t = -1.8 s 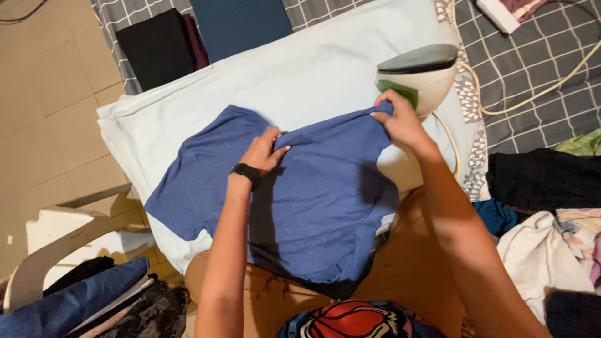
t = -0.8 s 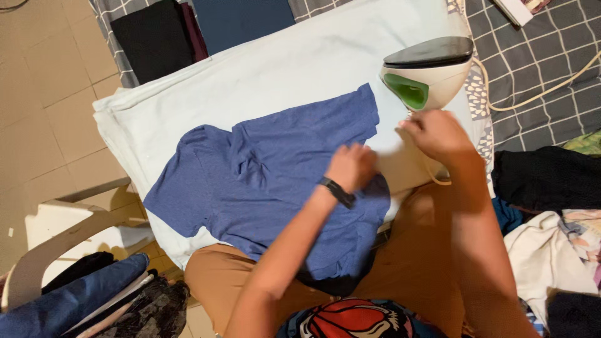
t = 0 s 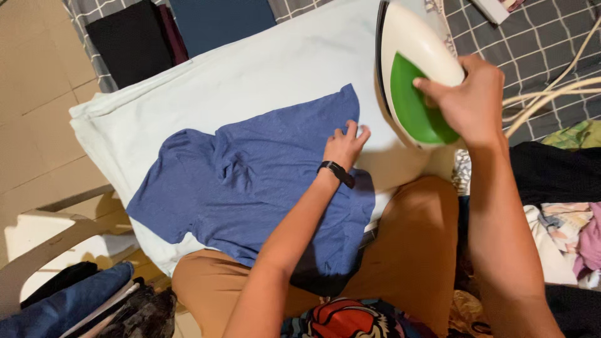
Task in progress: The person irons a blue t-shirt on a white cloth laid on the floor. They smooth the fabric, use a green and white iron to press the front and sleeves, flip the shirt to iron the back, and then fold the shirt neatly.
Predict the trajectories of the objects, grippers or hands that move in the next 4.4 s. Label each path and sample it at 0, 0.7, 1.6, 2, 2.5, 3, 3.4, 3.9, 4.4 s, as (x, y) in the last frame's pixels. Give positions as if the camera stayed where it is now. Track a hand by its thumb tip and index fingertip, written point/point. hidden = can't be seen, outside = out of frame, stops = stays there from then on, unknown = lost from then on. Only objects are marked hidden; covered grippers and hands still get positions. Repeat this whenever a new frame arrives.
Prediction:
blue t-shirt: (268, 186) (267, 181) (271, 190) (271, 192) (271, 192) (273, 190) (280, 188) (276, 168) (276, 168)
green and white iron: (420, 80) (418, 110) (354, 128) (339, 119) (365, 105) (370, 105) (385, 112) outside (600, 136)
left hand: (352, 138)/(361, 128) (337, 100)/(336, 83) (323, 152)/(282, 112) (325, 154)/(277, 113) (324, 153)/(275, 113) (325, 151)/(275, 111) (317, 154)/(274, 115) (467, 102)/(509, 60) (571, 3)/(541, 10)
right hand: (422, 83)/(441, 75) (421, 112)/(439, 84) (338, 132)/(327, 111) (324, 125)/(315, 103) (359, 92)/(363, 67) (363, 92)/(369, 66) (388, 102)/(395, 74) outside (577, 147)/(592, 159)

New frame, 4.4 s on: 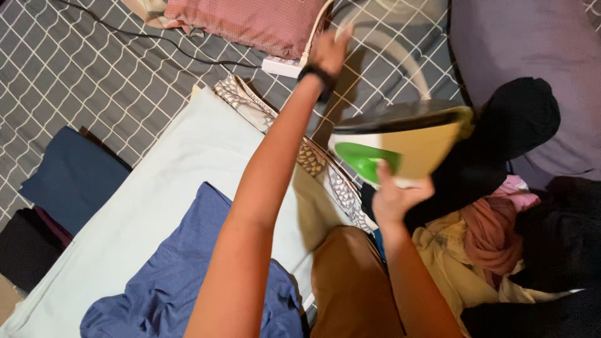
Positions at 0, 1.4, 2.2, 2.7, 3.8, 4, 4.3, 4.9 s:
blue t-shirt: (188, 286) (204, 323) outside (145, 297) (172, 256) (179, 266) (192, 274) (180, 265)
green and white iron: (399, 143) (379, 128) stops
left hand: (352, 35)/(341, 46) (206, 254)/(163, 244) outside (92, 321)/(90, 310) outside outside outside outside
right hand: (387, 162)/(406, 163) (326, 215)/(343, 194) (302, 246)/(292, 235) (233, 165)/(216, 160) (324, 192)/(317, 189) (346, 193)/(338, 193) (361, 211)/(342, 207) (339, 166)/(334, 161)

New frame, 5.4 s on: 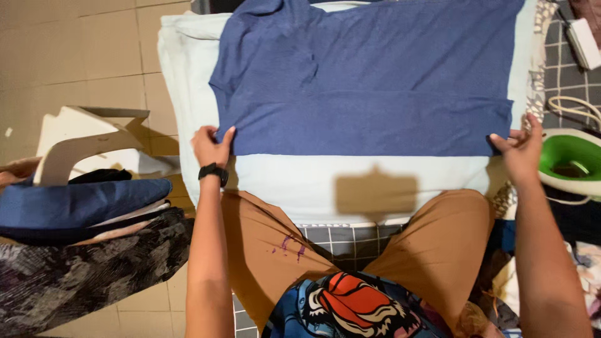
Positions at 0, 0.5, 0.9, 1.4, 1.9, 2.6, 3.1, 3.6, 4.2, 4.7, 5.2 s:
blue t-shirt: (366, 84) (366, 87) (362, 112) (367, 112) (355, 117) (361, 125) (366, 137) (365, 139) (360, 157) (360, 157) (353, 143)
left hand: (233, 132)/(216, 132) (214, 138)/(205, 137) (231, 133)/(215, 123) (260, 113)/(256, 104) (248, 73)/(230, 58) (262, 54)/(243, 42) (225, 133)/(217, 130) (242, 164)/(234, 163) (286, 78)/(281, 58) (218, 61)/(191, 44) (295, 178)/(290, 143)
right hand: (493, 138)/(527, 114) (517, 124)/(503, 111) (484, 133)/(484, 122) (311, 106)/(309, 95) (469, 60)/(477, 34) (488, 70)/(492, 65) (514, 127)/(512, 115) (499, 162)/(494, 157) (373, 82)/(385, 53) (454, 60)/(475, 36) (343, 177)/(352, 138)

